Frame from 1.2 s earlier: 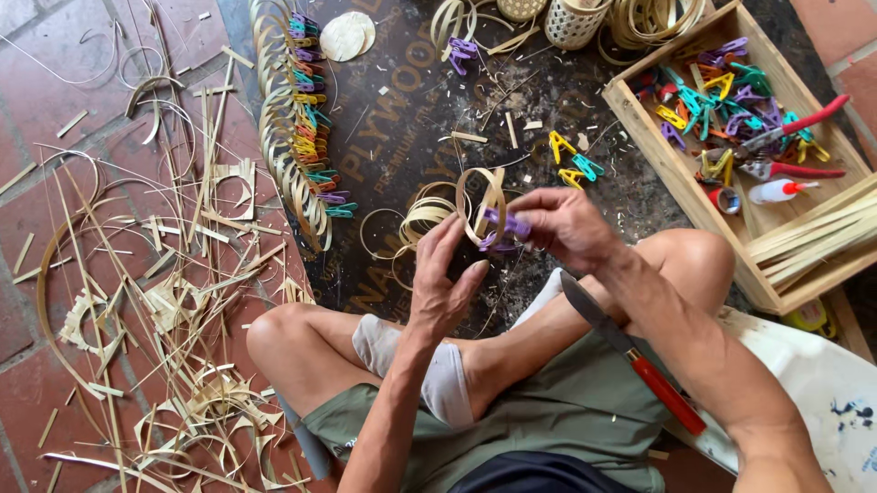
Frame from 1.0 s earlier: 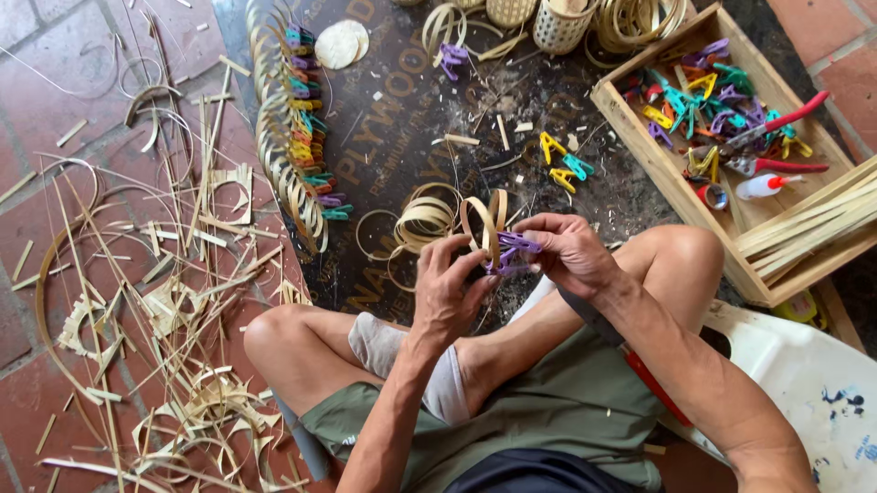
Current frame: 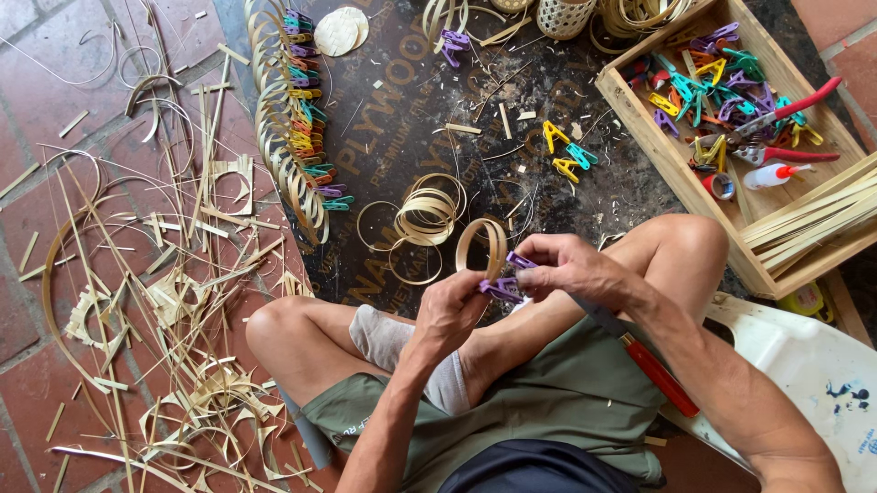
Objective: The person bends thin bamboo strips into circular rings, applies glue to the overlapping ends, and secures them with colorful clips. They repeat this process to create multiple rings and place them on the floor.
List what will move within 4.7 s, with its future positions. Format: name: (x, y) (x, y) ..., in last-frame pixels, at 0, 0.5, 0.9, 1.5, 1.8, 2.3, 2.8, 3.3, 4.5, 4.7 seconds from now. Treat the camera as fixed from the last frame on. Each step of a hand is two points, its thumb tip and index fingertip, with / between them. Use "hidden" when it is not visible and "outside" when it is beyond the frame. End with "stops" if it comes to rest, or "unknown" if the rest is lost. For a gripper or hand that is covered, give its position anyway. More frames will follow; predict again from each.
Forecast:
small bunch of bamboo rings: (481, 248) (487, 267) (408, 251) (419, 240) (415, 238) (408, 236) (408, 236) (408, 236) hidden hidden
bunch of purple clips: (506, 277) (508, 297) (568, 166) (592, 126) stops
small bunch of bamboo rings: (444, 16) (444, 16) (444, 16) (444, 16) (443, 29) (465, 206) (434, 248) (420, 269) (393, 228) (392, 228)
bunch of purple clips: (454, 45) (454, 45) (447, 43) (438, 40) (440, 64) (499, 232) (518, 247) hidden (552, 166) (552, 166)
large stack of bamboo rings: (428, 214) (428, 214) (428, 214) (428, 214) (428, 214) (428, 214) (428, 214) (428, 214) (439, 171) (434, 182)
left hand: (486, 293)/(488, 278) (494, 310)/(492, 301) (427, 283)/(425, 285) (434, 265)/(423, 249) (432, 250)/(420, 237) (493, 249)/(486, 239) (459, 287)/(454, 289) (442, 290)/(436, 293) (409, 258)/(405, 252) (408, 251)/(408, 253)
right hand: (522, 280)/(512, 268) (522, 319)/(510, 292) (563, 176)/(571, 156) (454, 59)/(452, 24) (461, 60)/(451, 55) (518, 228)/(499, 227) (533, 255)/(524, 246) (511, 180)/(515, 164) (453, 194)/(448, 193) (441, 199)/(433, 198)

